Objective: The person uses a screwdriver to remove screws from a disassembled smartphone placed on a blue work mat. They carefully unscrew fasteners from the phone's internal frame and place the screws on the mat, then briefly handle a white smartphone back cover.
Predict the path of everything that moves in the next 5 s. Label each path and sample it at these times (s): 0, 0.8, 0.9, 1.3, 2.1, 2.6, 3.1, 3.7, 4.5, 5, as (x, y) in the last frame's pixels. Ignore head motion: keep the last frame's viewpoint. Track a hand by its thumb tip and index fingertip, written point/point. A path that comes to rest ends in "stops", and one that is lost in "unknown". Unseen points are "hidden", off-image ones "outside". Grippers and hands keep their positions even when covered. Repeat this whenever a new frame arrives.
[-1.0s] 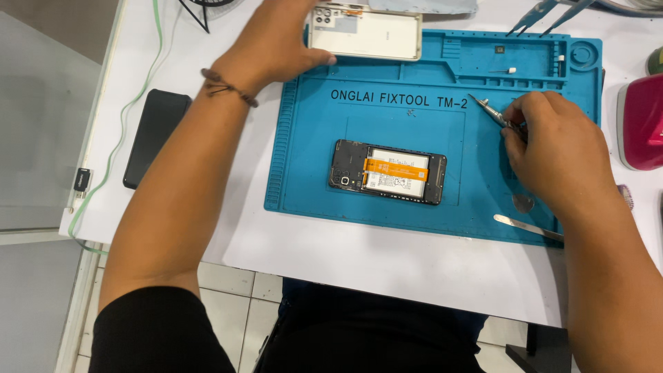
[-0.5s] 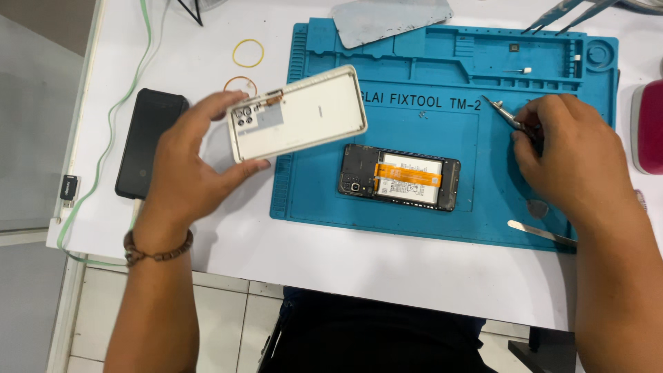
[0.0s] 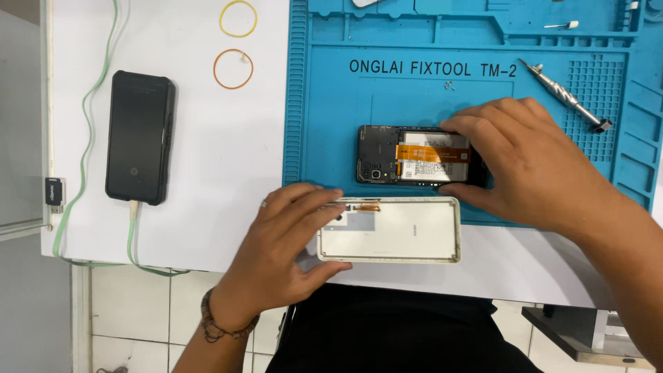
white phone back cover: (388, 230) (420, 222) (420, 221) (426, 214) (433, 210) stops
silver precision screwdriver: (565, 95) (565, 95) (565, 95) (565, 95) (565, 95) (565, 95) (565, 95) (565, 95) (631, 85) (605, 98)
disassembled black smartphone: (423, 155) (432, 142) stops
left hand: (353, 263)/(342, 209) (390, 244)/(379, 208) (390, 244)/(377, 208) (395, 237)/(369, 216) (393, 209)/(382, 179) (395, 176)/(391, 155) (406, 168)/(392, 150) (363, 146)/(363, 141) (438, 73)/(448, 91) (418, 126)/(408, 97)
right hand: (445, 193)/(449, 125) (412, 198)/(410, 191) (414, 192)/(412, 192) (415, 179)/(416, 175) (416, 159)/(422, 162) (415, 158)/(425, 159) (418, 160)/(429, 161) (569, 107)/(595, 73) (628, 83)/(655, 72) (578, 106)/outside

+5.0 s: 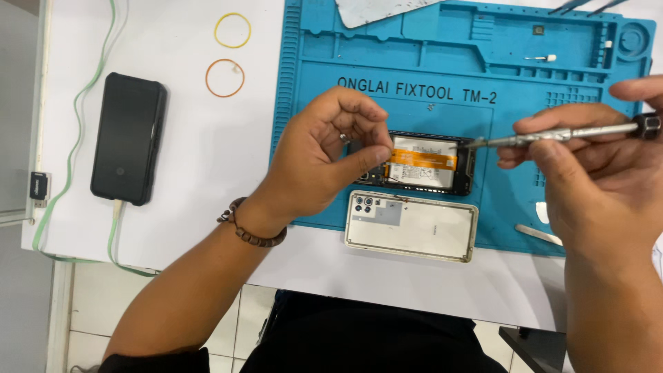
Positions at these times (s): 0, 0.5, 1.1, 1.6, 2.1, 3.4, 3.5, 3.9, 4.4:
silver precision screwdriver: (565, 135) (486, 134) (481, 132) (470, 144) (438, 112) (414, 118) (412, 116) (408, 116) (410, 111)
tiny screw: hidden (375, 149) (377, 141) (382, 142) (382, 132) hidden hidden hidden hidden
left hand: (389, 150)/(379, 122) (371, 152)/(364, 122) (368, 144)/(361, 116) (379, 145)/(369, 120) (373, 157)/(366, 134) (368, 166)/(370, 128) (367, 166)/(371, 128) (371, 164)/(371, 132) (382, 169)/(378, 130)
right hand: (542, 139)/(614, 94) (467, 137)/(537, 104) (464, 140)/(528, 114) (441, 159)/(506, 141) (417, 130)/(436, 98) (388, 125)/(413, 108) (407, 123)/(412, 104) (393, 121)/(409, 103) (410, 124)/(408, 98)

